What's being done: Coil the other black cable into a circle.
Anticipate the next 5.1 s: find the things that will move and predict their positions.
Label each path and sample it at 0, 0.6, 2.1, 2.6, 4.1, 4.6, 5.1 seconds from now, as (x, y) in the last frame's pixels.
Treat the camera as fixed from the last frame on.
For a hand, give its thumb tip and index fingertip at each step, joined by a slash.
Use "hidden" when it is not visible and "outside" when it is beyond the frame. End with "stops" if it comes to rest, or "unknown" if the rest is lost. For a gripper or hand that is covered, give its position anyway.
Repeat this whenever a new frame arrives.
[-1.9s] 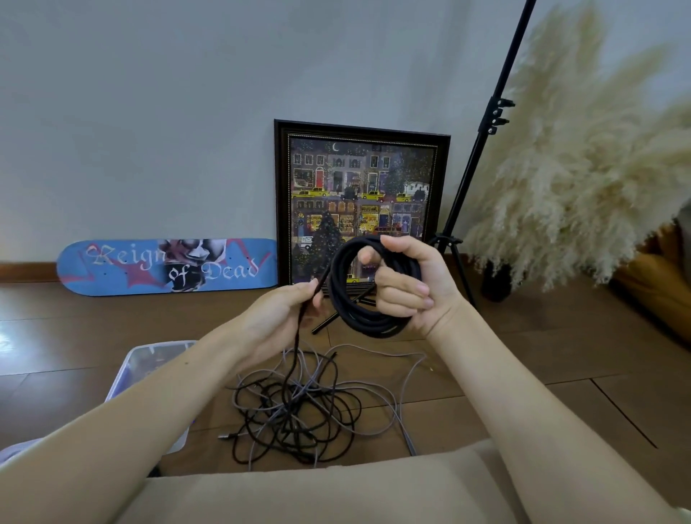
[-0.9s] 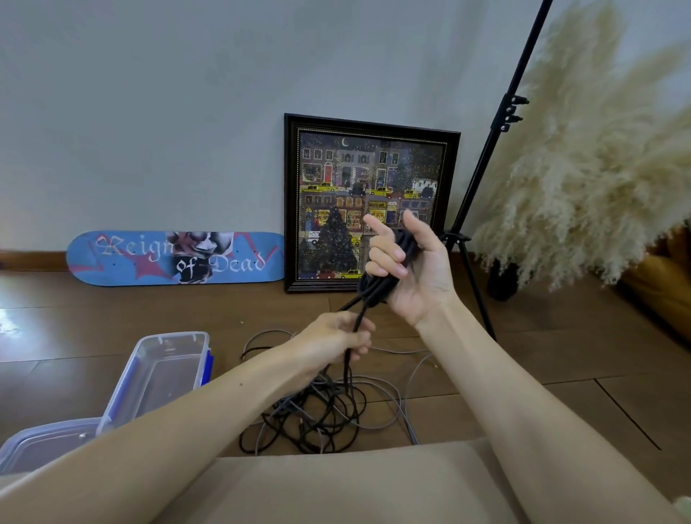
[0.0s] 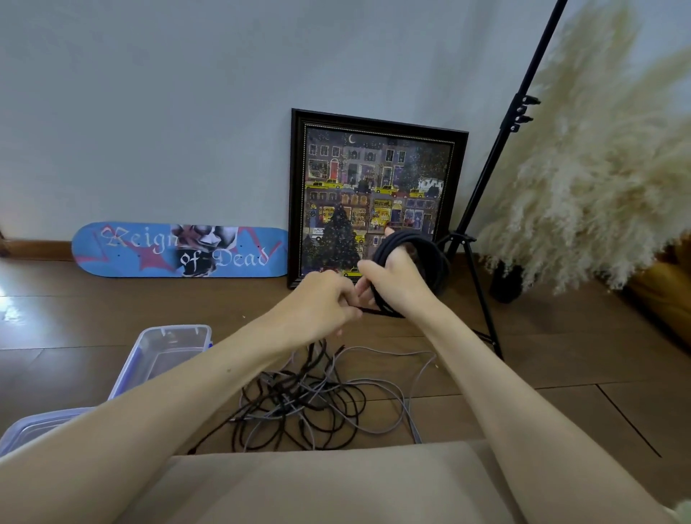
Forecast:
thick black cable: (408, 270) (370, 306) (387, 274) (404, 261) (408, 265) (432, 268) (400, 293)
left hand: (362, 308)/(357, 311) (367, 312)/(342, 291) (356, 305)/(364, 303) (366, 365)/(383, 325) (357, 324)/(357, 274) (311, 274)/(326, 283) (313, 313)/(310, 287)
right hand: (364, 267)/(373, 284) (345, 251)/(341, 325) (400, 227)/(363, 215) (373, 225)/(374, 258) (365, 288)/(368, 291) (399, 250)/(397, 244) (382, 266)/(375, 254)

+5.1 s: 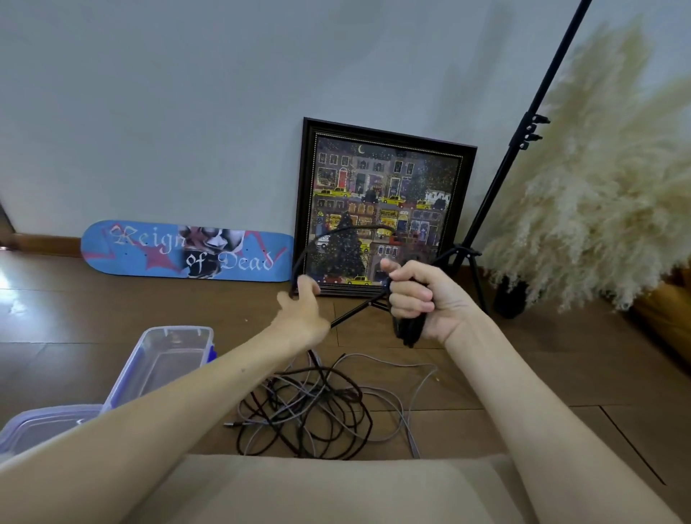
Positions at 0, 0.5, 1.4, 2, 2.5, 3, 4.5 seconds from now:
thick black cable: (406, 305) (381, 323) (407, 286) (403, 283) (408, 297) (375, 330) (400, 285)
left hand: (318, 321)/(316, 295) (340, 280)/(361, 268) (374, 334)/(373, 322) (381, 339)/(391, 330) (375, 334)/(367, 335) (366, 329)/(335, 318) (354, 364)/(360, 355)
right hand: (389, 278)/(383, 265) (365, 312)/(343, 311) (413, 240)/(387, 212) (384, 253)/(398, 228) (359, 304)/(359, 291) (342, 269)/(339, 341) (410, 222)/(381, 224)

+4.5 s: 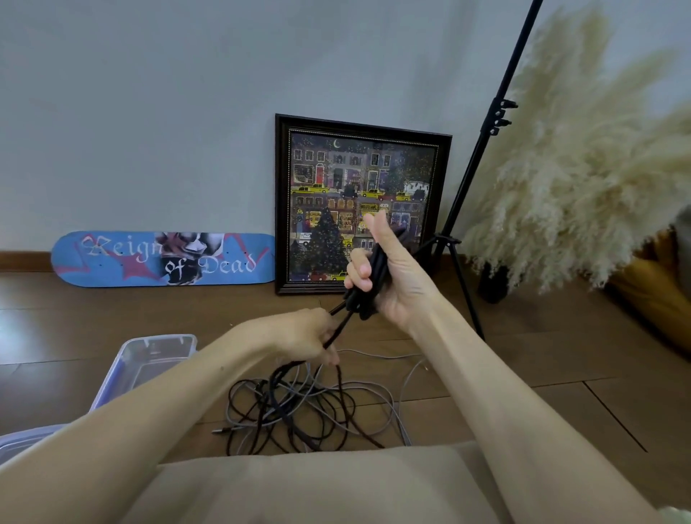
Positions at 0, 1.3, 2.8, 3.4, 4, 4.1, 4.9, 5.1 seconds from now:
thick black cable: (374, 279) (371, 329) (395, 270) (357, 327) (349, 296) (357, 289) (389, 278) (382, 280)
left hand: (333, 362)/(340, 352) (284, 284)/(284, 283) (357, 336)/(362, 344) (330, 299)/(323, 299) (309, 270)/(323, 272) (314, 275)/(331, 279) (354, 318)/(360, 304) (365, 325)/(357, 294)
right hand: (376, 214)/(350, 218) (317, 341)/(332, 361) (351, 257)/(364, 239) (311, 283)/(305, 332) (335, 254)/(288, 285) (350, 240)/(298, 266) (382, 218)/(363, 229) (368, 231)/(353, 252)

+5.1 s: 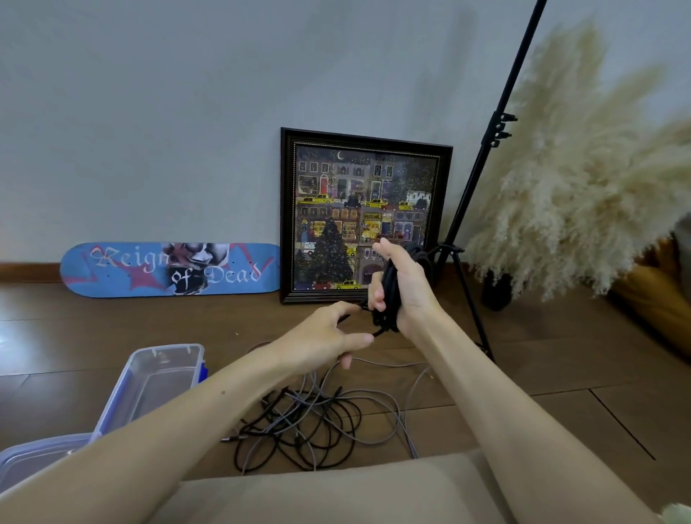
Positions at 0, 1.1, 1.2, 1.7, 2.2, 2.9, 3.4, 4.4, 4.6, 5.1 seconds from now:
thick black cable: (391, 290) (364, 335) (367, 337) (353, 320) (334, 305) (318, 305) (324, 317) (304, 320) (311, 328) (303, 319)
left hand: (375, 333)/(366, 303) (370, 329)/(373, 313) (351, 354)/(374, 319) (332, 302)/(319, 313) (307, 299)/(303, 309) (292, 299)/(283, 301) (299, 304)/(290, 307) (277, 311)/(264, 302) (286, 319)/(273, 306) (295, 278)/(268, 323)
right hand: (376, 242)/(362, 263) (345, 270)/(359, 352) (351, 277)/(367, 355) (366, 242)/(336, 315) (332, 284)/(332, 284) (332, 277)/(346, 259) (331, 300)/(333, 274) (271, 391)/(295, 348) (286, 380)/(304, 367) (274, 361)/(300, 362)

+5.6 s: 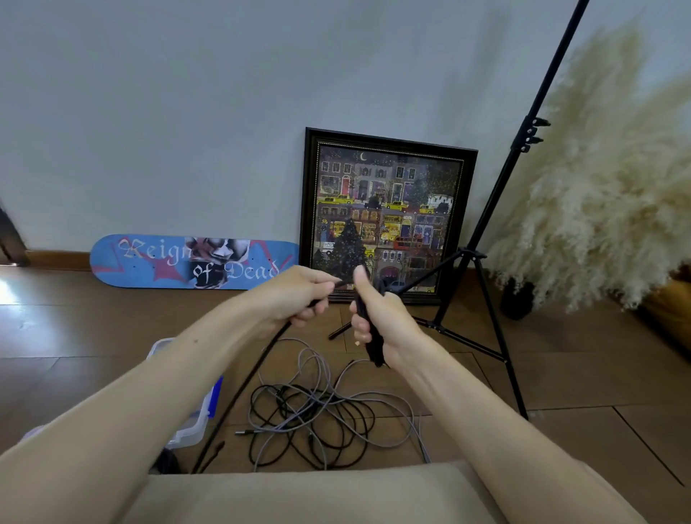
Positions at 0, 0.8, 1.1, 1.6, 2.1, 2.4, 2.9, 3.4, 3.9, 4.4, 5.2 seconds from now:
thick black cable: (370, 322) (374, 332) (395, 313) (401, 293) (368, 302) (358, 337) (359, 330) (373, 309) (383, 340) (391, 305) (392, 314)
left hand: (329, 284)/(345, 280) (367, 299)/(381, 286) (383, 310)/(403, 285) (384, 323)/(385, 341) (340, 351)/(327, 350) (312, 355)/(310, 359) (312, 324)/(314, 333) (335, 317)/(348, 315) (370, 330)/(378, 308) (382, 323)/(378, 319) (382, 324)/(383, 313)
right hand: (353, 268)/(353, 309) (363, 258)/(342, 296) (391, 263)/(383, 283) (439, 239)/(421, 256) (384, 241)/(379, 283) (346, 308)/(364, 341) (339, 355)/(364, 366) (354, 285)/(359, 333) (376, 271)/(353, 315) (387, 269)/(385, 283) (404, 269)/(401, 281)

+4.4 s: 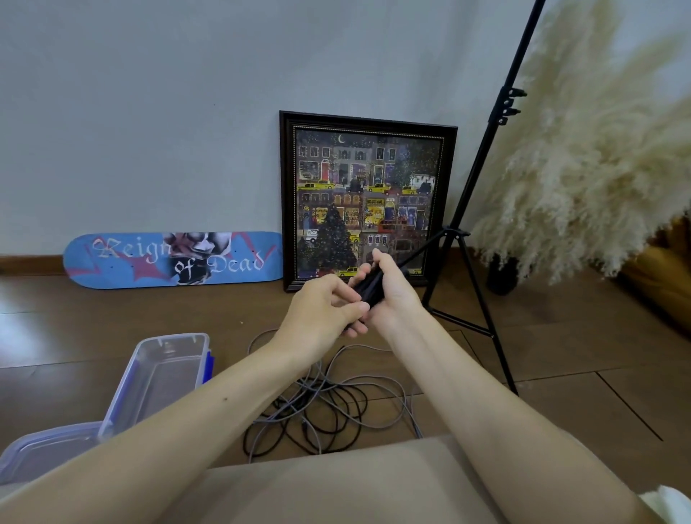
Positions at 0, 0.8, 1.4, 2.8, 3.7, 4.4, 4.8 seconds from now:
thick black cable: (370, 288) (371, 297) (366, 300) (378, 305) (381, 295) (371, 292) (360, 297)
left hand: (361, 307)/(357, 303) (361, 308)/(362, 297) (362, 327)/(347, 313) (374, 319)/(358, 313) (374, 304)/(365, 288) (367, 281)/(358, 279) (362, 275)/(341, 276)
right hand: (366, 252)/(364, 266) (382, 251)/(379, 263) (367, 252)/(372, 267) (377, 256)/(379, 265) (380, 260)/(384, 262) (390, 251)/(388, 257) (379, 256)/(371, 261)

